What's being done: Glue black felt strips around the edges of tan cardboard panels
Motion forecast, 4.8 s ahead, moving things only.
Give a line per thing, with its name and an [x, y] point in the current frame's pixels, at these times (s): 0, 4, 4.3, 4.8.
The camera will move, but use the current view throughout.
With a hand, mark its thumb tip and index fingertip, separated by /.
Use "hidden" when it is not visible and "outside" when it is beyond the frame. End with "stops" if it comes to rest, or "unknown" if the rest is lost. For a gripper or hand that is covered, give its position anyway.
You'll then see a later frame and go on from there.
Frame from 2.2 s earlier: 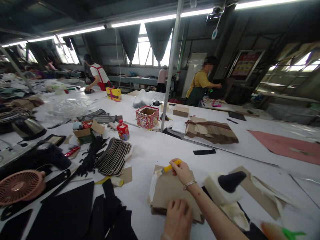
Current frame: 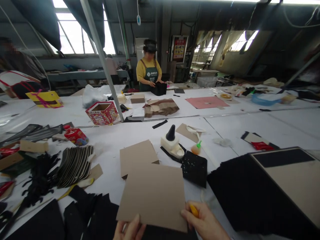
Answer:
yellow-handled glue brush: [194, 210] [194, 220] [204, 223] [224, 229]
tan cardboard panel: [153, 196] [164, 218] [165, 213] [165, 213]
black backing panel: [165, 234] [165, 221] [166, 217] [166, 217]
right hand: [182, 211]/[190, 222] [192, 226]/[197, 233] [195, 214]/[198, 216] unknown

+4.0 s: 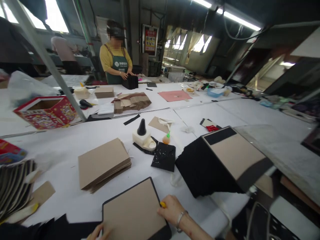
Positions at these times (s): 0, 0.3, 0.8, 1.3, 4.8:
yellow-handled glue brush: [163, 205] [170, 205] [184, 204] [203, 204] outside
tan cardboard panel: [134, 215] [128, 221] stops
right hand: [162, 210]/[165, 215] [163, 199]/[166, 200] unknown

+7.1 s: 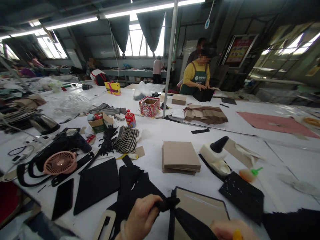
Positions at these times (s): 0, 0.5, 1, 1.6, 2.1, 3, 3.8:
yellow-handled glue brush: hidden hidden outside [264, 235] [250, 231] [231, 206] [228, 204]
black felt strip: [187, 219] [195, 226] [248, 227] [227, 225] [226, 227] [203, 199] [201, 198]
left hand: [158, 206]/[163, 204] [157, 209]/[165, 207] [123, 174]/[117, 162] [213, 230]/[210, 218] [210, 215]/[202, 217] [186, 191]/[179, 197] [180, 190]/[177, 197]

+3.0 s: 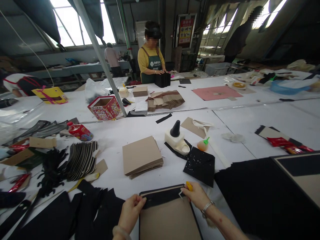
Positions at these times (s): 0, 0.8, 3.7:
yellow-handled glue brush: [189, 187] [187, 186] [221, 198]
left hand: [147, 196]/[142, 206] [144, 195]/[141, 205] [92, 220]/[92, 209]
right hand: [183, 189]/[186, 193] [181, 187]/[185, 193] [221, 193]/[215, 190]

